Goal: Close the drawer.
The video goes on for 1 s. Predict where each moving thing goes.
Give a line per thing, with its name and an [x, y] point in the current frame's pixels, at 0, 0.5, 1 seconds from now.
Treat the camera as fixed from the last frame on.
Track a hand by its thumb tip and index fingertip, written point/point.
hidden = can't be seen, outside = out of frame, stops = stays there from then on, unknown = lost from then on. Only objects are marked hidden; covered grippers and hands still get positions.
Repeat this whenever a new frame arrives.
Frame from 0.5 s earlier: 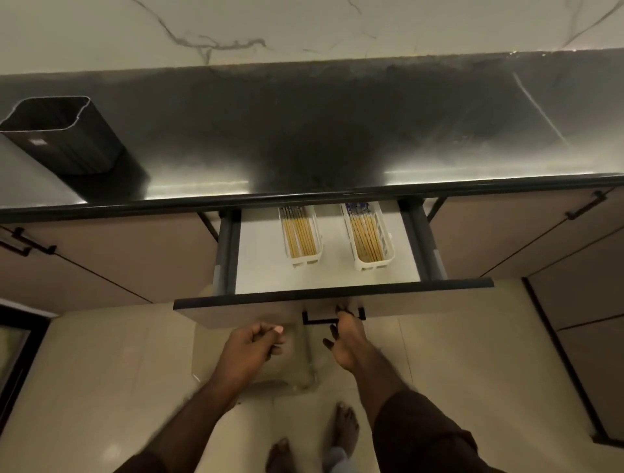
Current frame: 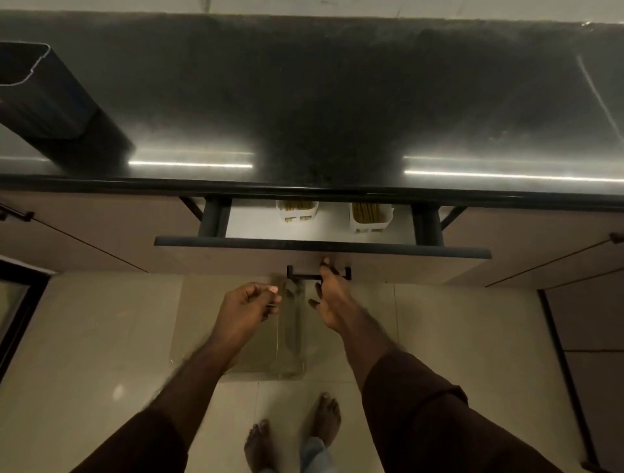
brown drawer with black handle: [322, 256] [323, 221] [323, 220]
left hand: [272, 291]/[279, 293] [273, 265]/[281, 268] [282, 252]/[289, 254]
right hand: [320, 267]/[316, 270] [321, 222]/[320, 230] [319, 223]/[322, 228]

